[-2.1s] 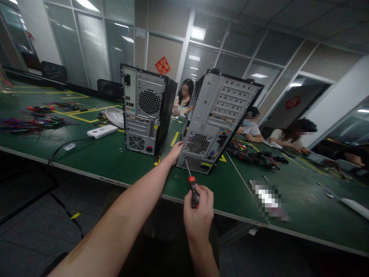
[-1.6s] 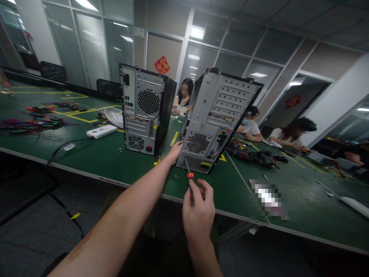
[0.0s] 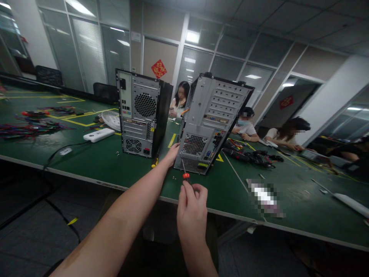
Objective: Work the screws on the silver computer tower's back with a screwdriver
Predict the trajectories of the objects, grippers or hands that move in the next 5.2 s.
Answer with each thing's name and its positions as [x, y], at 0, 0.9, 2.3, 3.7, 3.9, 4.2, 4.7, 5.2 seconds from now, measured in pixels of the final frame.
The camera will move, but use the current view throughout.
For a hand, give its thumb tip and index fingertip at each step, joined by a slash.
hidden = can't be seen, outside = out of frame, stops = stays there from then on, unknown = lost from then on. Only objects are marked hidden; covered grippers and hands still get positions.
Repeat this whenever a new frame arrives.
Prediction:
red and black screwdriver: [186, 178] [192, 186] [188, 181] [186, 179] [185, 178] [186, 178] stops
left hand: [185, 145]/[184, 143] [185, 145]/[184, 144] [185, 145]/[184, 143] [185, 145]/[184, 143] [185, 145]/[184, 144] [184, 145]/[184, 144] [177, 148]/[177, 148] [175, 159]/[176, 159]
right hand: [183, 189]/[182, 181] [190, 199]/[188, 189] [186, 194]/[183, 184] [185, 189]/[187, 184] [182, 189]/[183, 184] [184, 190]/[184, 184] [187, 190]/[189, 183] [184, 188]/[189, 187]

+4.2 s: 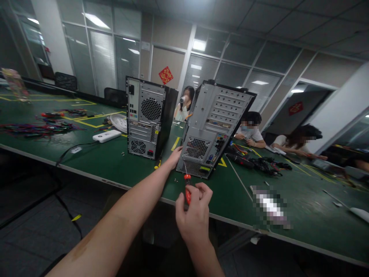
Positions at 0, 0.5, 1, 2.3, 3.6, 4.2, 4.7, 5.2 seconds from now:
left hand: [187, 148]/[187, 147] [180, 151]/[180, 150] [178, 162]/[179, 162] stops
right hand: [185, 192]/[185, 186] [188, 192]/[190, 185] [185, 190]/[190, 189] [190, 198]/[187, 186] [184, 197]/[184, 190] [185, 197]/[184, 188] [191, 198]/[181, 186] [189, 197]/[185, 185]

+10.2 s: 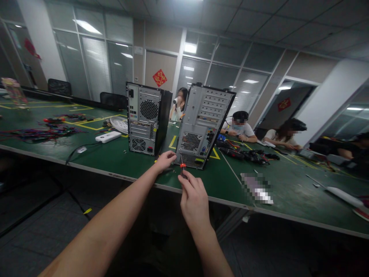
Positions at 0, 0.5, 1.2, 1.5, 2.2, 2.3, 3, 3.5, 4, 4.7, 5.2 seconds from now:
right hand: [186, 185]/[176, 176] [182, 182]/[182, 174] [184, 181]/[183, 172] [185, 183]/[179, 173] [185, 183]/[181, 173] [187, 184]/[178, 174] [188, 185]/[178, 173] [184, 182]/[183, 172] [188, 185]/[178, 175] [188, 184]/[178, 173] [181, 182]/[182, 174]

